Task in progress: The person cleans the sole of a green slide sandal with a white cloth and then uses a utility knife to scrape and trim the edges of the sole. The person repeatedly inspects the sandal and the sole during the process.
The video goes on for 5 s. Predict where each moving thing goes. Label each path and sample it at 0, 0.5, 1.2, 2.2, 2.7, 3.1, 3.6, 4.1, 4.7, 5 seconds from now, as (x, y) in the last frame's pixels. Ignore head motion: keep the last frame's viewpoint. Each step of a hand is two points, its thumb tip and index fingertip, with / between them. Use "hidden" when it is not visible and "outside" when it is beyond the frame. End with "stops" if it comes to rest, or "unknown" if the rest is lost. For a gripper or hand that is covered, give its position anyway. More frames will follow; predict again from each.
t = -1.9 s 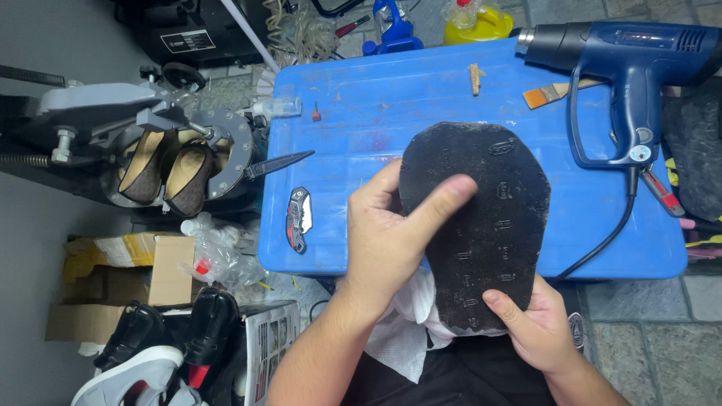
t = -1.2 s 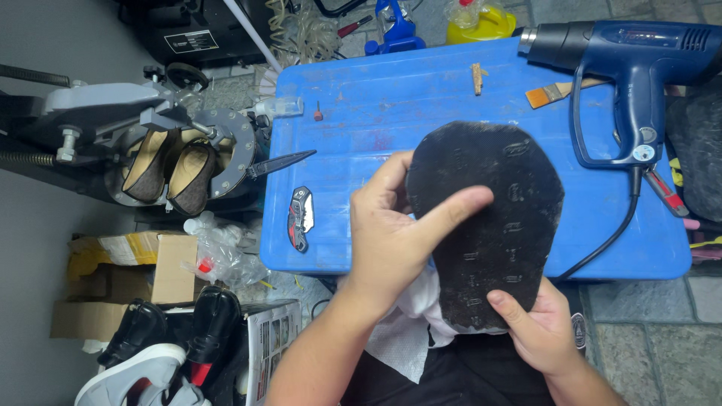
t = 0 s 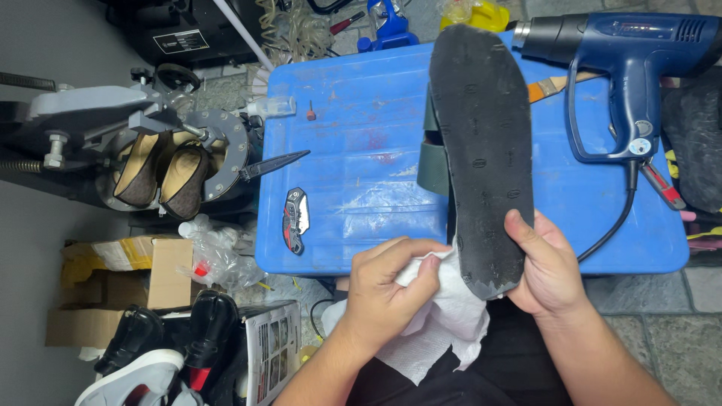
green slide sandal with black sole: (483, 160) (478, 164) (502, 151) (548, 144) (570, 154) (570, 153) (562, 145) (536, 148) (563, 144) (567, 154)
white cloth: (434, 318) (468, 317) (460, 307) (442, 314) stops
left hand: (433, 262)/(443, 247) (461, 308)/(462, 294) (453, 312)/(434, 315) (477, 280)/(453, 270) (470, 283)/(453, 285) (468, 283)/(448, 291) (472, 269)/(450, 213) (464, 237)/(462, 200) (449, 217)/(457, 181) (475, 232)/(462, 185)
right hand: (514, 213)/(488, 199) (519, 204)/(475, 203) (535, 206)/(488, 197) (523, 232)/(508, 202) (515, 242)/(520, 208) (516, 242)/(519, 206) (498, 237)/(511, 202) (515, 229)/(508, 192) (507, 215)/(519, 175) (510, 216)/(526, 177)

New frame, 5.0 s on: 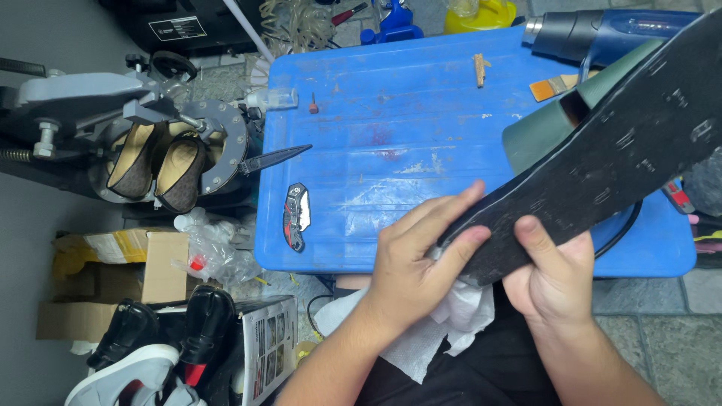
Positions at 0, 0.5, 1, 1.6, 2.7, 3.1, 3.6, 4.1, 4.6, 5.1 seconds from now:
green slide sandal with black sole: (587, 158) (607, 162) (596, 157) (632, 141) (596, 177) (564, 167) (527, 177) (562, 165) (478, 204) (462, 198)
white cloth: (434, 325) (440, 284) (447, 288) (432, 289) (398, 249) stops
left hand: (488, 237)/(476, 188) (497, 268)/(475, 226) (497, 282)/(490, 255) (412, 260)/(412, 253) (464, 200)/(465, 180) (475, 203)/(464, 195) (472, 203)/(457, 219) (470, 214)/(455, 206) (461, 220)/(441, 202) (450, 207)/(440, 193)
right hand: (523, 219)/(539, 179) (560, 226)/(544, 189) (561, 227)/(538, 192) (595, 203)/(580, 180) (553, 214)/(569, 159) (541, 198)/(525, 170) (512, 201)/(508, 170) (496, 220)/(506, 181) (477, 221)/(487, 187) (468, 205)/(480, 190)

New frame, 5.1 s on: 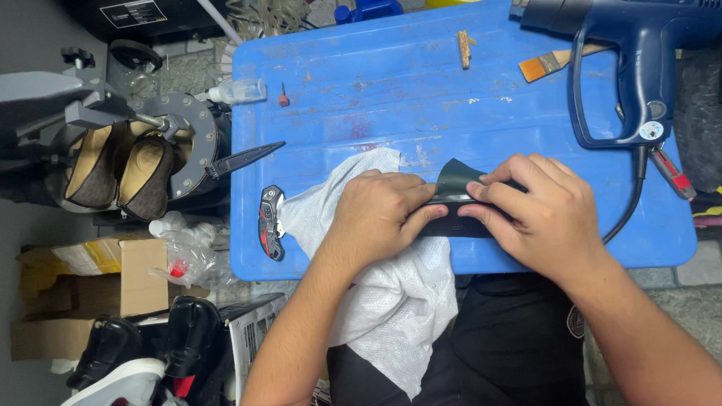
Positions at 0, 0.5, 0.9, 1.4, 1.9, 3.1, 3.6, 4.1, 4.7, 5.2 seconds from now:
green slide sandal with black sole: (457, 203) (454, 194) (525, 163) (501, 161) (446, 155) (397, 127) (405, 126) (397, 146) (440, 150) (501, 233)
left hand: (444, 213)/(432, 197) (414, 191)/(398, 175) (422, 179)/(428, 192) (449, 211)/(431, 176) (390, 222)/(419, 121) (392, 175)/(399, 148) (405, 180)/(412, 154) (421, 197)/(417, 178) (450, 211)/(436, 187) (470, 277)/(471, 203)
right hand: (463, 211)/(476, 194) (482, 177)/(490, 140) (702, 150)/(601, 104) (551, 205)/(540, 136) (492, 148)/(482, 116) (433, 271)/(457, 187) (462, 250)/(474, 196) (496, 235)/(500, 199) (506, 227)/(505, 194) (523, 241)/(517, 221)

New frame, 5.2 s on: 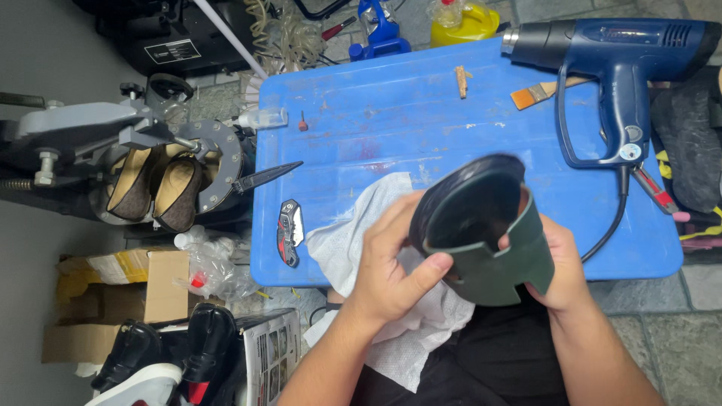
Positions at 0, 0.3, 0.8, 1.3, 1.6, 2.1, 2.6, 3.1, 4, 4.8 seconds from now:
green slide sandal with black sole: (483, 231) (496, 263) (521, 266) (528, 281) (536, 271) (545, 273) (493, 237) (467, 223) (467, 162) (400, 262)
left hand: (449, 257)/(450, 198) (458, 249)/(467, 193) (476, 272)/(489, 225) (478, 297)/(500, 250) (453, 305)/(466, 250) (459, 297)/(471, 254) (358, 196)/(426, 129) (401, 216)/(411, 134) (423, 233)/(401, 183) (404, 384)/(360, 249)
right hand: (508, 243)/(502, 227) (509, 256)/(500, 234) (524, 263)/(527, 224) (532, 269)/(530, 239) (544, 269)/(541, 225) (540, 270)/(539, 231) (532, 241)/(521, 216) (455, 210)/(457, 198) (456, 214)/(468, 184) (422, 323)/(443, 256)

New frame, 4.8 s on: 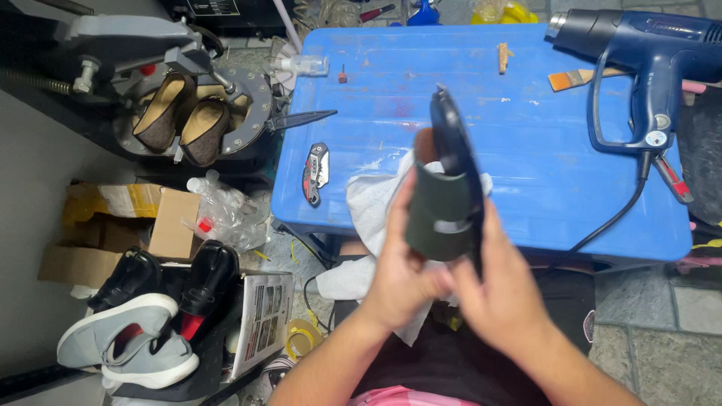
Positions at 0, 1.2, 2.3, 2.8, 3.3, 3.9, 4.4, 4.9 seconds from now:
green slide sandal with black sole: (449, 192) (245, 295) (382, 352) (398, 353) (416, 358) (438, 349) (430, 349) (431, 345)
black and red folding utility knife: (316, 174) (318, 177) (412, 314) (449, 279) (438, 270) (454, 258) (444, 290) (436, 276)
left hand: (452, 282)/(412, 178) (205, 284)/(221, 240) (366, 290)/(360, 244) (396, 274)/(408, 247) (410, 235)/(423, 252) (431, 220)/(439, 244) (428, 223)/(436, 248) (419, 222)/(430, 240)
right hand: (455, 258)/(486, 194) (300, 174)/(329, 139) (435, 287)/(395, 278) (453, 305)/(465, 275) (459, 251)/(433, 255) (465, 233)/(453, 250) (460, 265)/(446, 274) (450, 252)/(437, 261)

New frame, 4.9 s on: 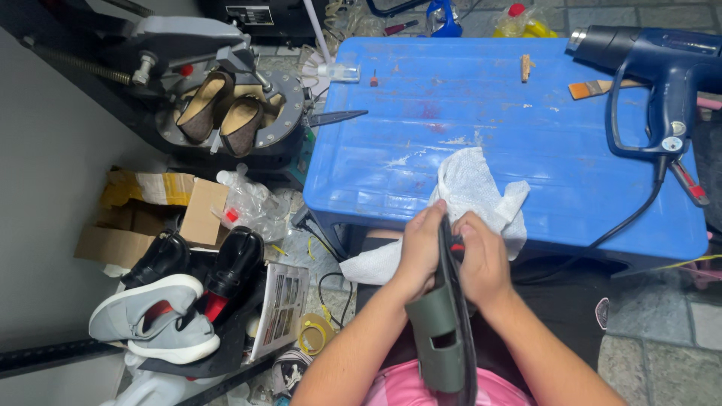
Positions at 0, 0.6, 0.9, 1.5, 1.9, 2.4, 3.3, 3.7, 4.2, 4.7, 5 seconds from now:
green slide sandal with black sole: (447, 318) (443, 316) (446, 316) (436, 312) (455, 269) (469, 245) (445, 210) (437, 194) (437, 195) (446, 193) (453, 192)
black and red folding utility knife: (457, 247) (458, 251) (468, 294) (460, 321) (508, 302) (540, 278) (468, 186) (453, 173) (446, 170) (463, 185) (470, 186)
left hand: (441, 204)/(450, 221) (444, 215)/(453, 236) (456, 210)/(461, 233) (450, 206)/(455, 227) (414, 154)/(427, 164) (492, 269)/(466, 243) (444, 198)/(435, 190) (430, 184)/(419, 167) (431, 157)/(424, 180) (443, 154)/(436, 174) (452, 152)/(443, 173)
right hand: (470, 227)/(457, 237) (474, 232)/(464, 243) (481, 269)/(474, 275) (472, 293)/(467, 303) (477, 351)/(481, 283) (520, 303)/(499, 262) (481, 167)/(465, 184) (460, 168)/(453, 171) (456, 151)/(452, 177) (473, 166)/(460, 183) (483, 167)/(475, 189)

